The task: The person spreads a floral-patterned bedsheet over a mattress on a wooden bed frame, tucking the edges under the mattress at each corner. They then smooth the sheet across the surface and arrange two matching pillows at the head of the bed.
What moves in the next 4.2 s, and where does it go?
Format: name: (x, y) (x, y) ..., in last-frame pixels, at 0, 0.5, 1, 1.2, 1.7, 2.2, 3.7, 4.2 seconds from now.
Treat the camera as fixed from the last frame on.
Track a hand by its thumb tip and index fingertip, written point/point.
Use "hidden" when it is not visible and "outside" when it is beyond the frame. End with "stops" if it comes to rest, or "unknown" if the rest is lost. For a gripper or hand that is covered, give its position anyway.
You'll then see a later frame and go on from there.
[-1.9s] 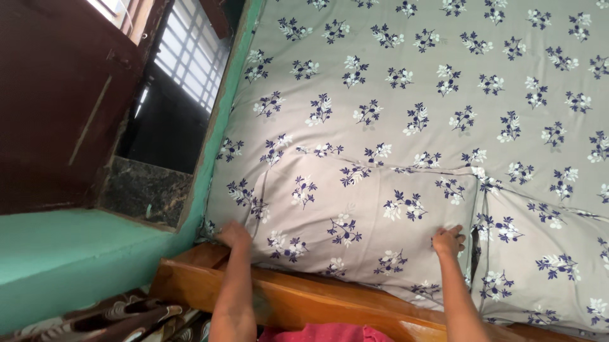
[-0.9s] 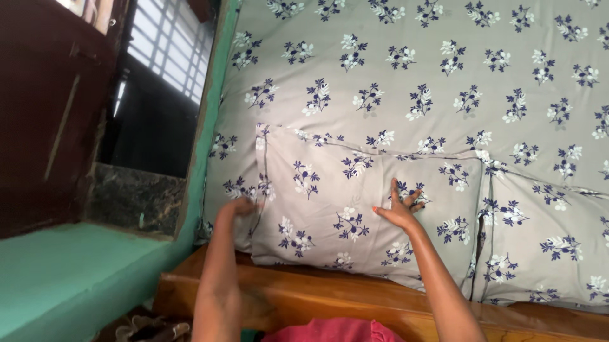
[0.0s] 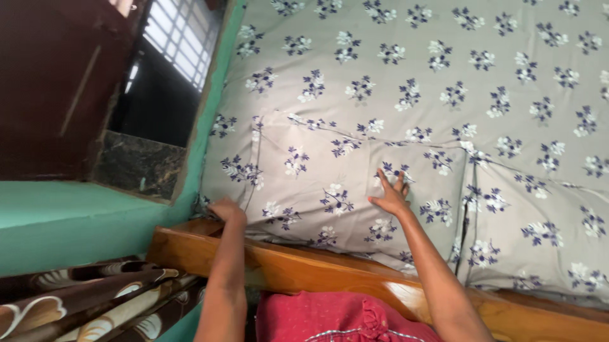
grey floral pillow: (357, 190) (346, 193) (343, 191) (343, 190) (356, 199) (369, 194) stops
grey floral bedsheet: (419, 71) (419, 71) (419, 71) (419, 71) (419, 71) (419, 71) (334, 41) (345, 48)
left hand: (234, 206)/(228, 203) (326, 215)/(324, 178) (295, 200)/(272, 184) (295, 204)/(273, 188) (285, 194)/(269, 180) (253, 126)/(239, 115) (251, 46)/(234, 41) (249, 38)/(246, 36)
right hand: (367, 200)/(381, 169) (405, 229)/(426, 192) (468, 219)/(467, 222) (467, 225)/(470, 235) (407, 189)/(417, 174) (314, 145)/(321, 128) (313, 95)/(327, 85) (314, 95)/(327, 84)

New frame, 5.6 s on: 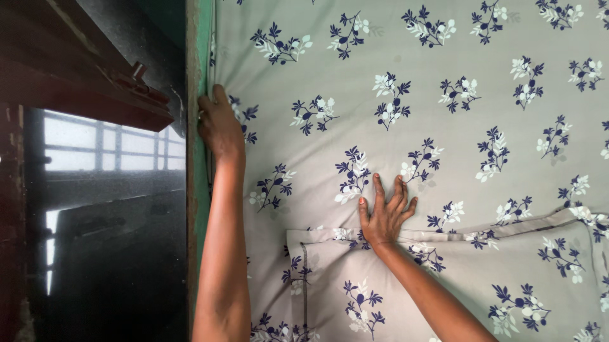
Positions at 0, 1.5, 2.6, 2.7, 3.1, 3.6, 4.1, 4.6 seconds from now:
grey floral bedsheet: (409, 119) (363, 123) (348, 141) (347, 140) (333, 152) (333, 161) (323, 174) (328, 177)
left hand: (220, 105)/(216, 92) (250, 155)/(219, 152) (240, 211)/(217, 203) (243, 219)/(216, 209) (243, 265)/(211, 270) (239, 288)/(217, 281) (229, 328)/(234, 341) outside
right hand: (361, 198)/(376, 176) (222, 152)/(218, 134) (222, 206)/(220, 191) (223, 207)/(215, 193) (237, 217)/(213, 211) (242, 262)/(228, 263) (219, 303)/(210, 294) (267, 268)/(256, 248)

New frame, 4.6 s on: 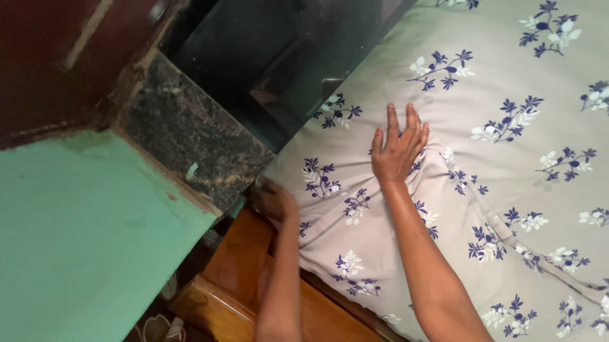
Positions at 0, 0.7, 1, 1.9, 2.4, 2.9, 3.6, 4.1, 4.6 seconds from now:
grey floral bedsheet: (490, 105) (486, 121) (514, 115) (564, 88) (596, 78) outside outside (607, 101) (591, 104)
left hand: (266, 180)/(259, 185) (266, 178)/(254, 180) (366, 134)/(365, 103) (363, 117)/(362, 85) (364, 119)/(364, 87) outside outside outside outside
right hand: (379, 131)/(391, 106) (380, 132)/(391, 109) (381, 132)/(393, 107) (400, 29)/outside (436, 16)/outside (496, 31)/outside (500, 33)/outside (504, 32)/outside (505, 33)/outside

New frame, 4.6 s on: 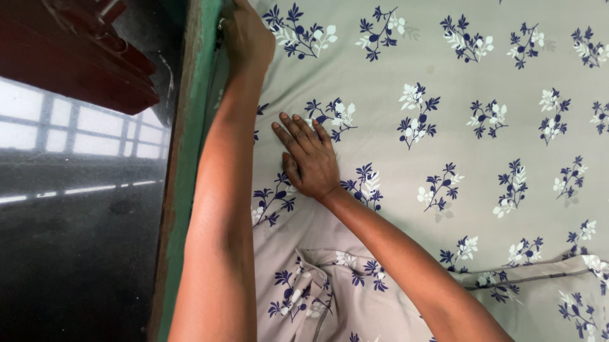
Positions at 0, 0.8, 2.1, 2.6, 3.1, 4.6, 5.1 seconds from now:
left hand: (256, 28)/(238, 5) (251, 8)/outside (239, 25)/(224, 9) (260, 47)/(219, 32) (258, 48)/(224, 12) (251, 38)/(234, 11) (238, 69)/(231, 35)

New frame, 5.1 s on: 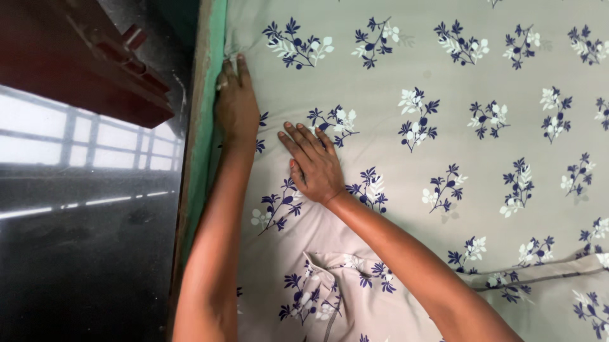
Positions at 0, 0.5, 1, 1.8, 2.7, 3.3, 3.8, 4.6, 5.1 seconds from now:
grey floral bedsheet: (414, 138) (401, 142) (409, 141) (414, 136) (427, 127) (421, 126) (421, 122) (430, 120) (421, 121)
left hand: (243, 84)/(237, 53) (238, 75)/(230, 51) (240, 73)/(233, 47) (240, 75)/(232, 47) (287, 11)/outside (278, 13)/(240, 10) (269, 49)/(236, 34) (265, 136)/(243, 111) (264, 136)/(242, 108)
right hand: (293, 158)/(281, 130) (419, 109)/(431, 79) (316, 197)/(310, 186) (414, 154)/(425, 140) (418, 152)/(429, 130) stops

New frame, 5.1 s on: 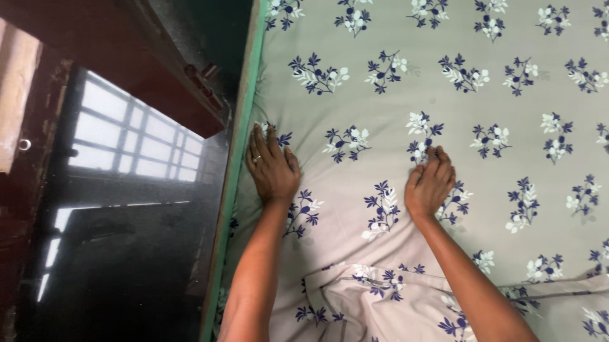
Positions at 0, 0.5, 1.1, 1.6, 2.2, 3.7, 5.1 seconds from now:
grey floral bedsheet: (423, 138) (402, 130) (383, 132) (388, 130) (380, 126) (400, 139) (428, 167)
left hand: (285, 149)/(267, 125) (282, 147)/(266, 123) (281, 144)/(266, 121) (283, 146)/(268, 121) (282, 146)/(267, 121) (287, 152)/(266, 131) (329, 160)/(318, 128)
right hand: (420, 167)/(431, 149) (323, 90)/(319, 71) (266, 22)/outside (265, 60)/(270, 42) (271, 28)/(270, 3) (256, 107)/(259, 83) (239, 244)/(248, 212)

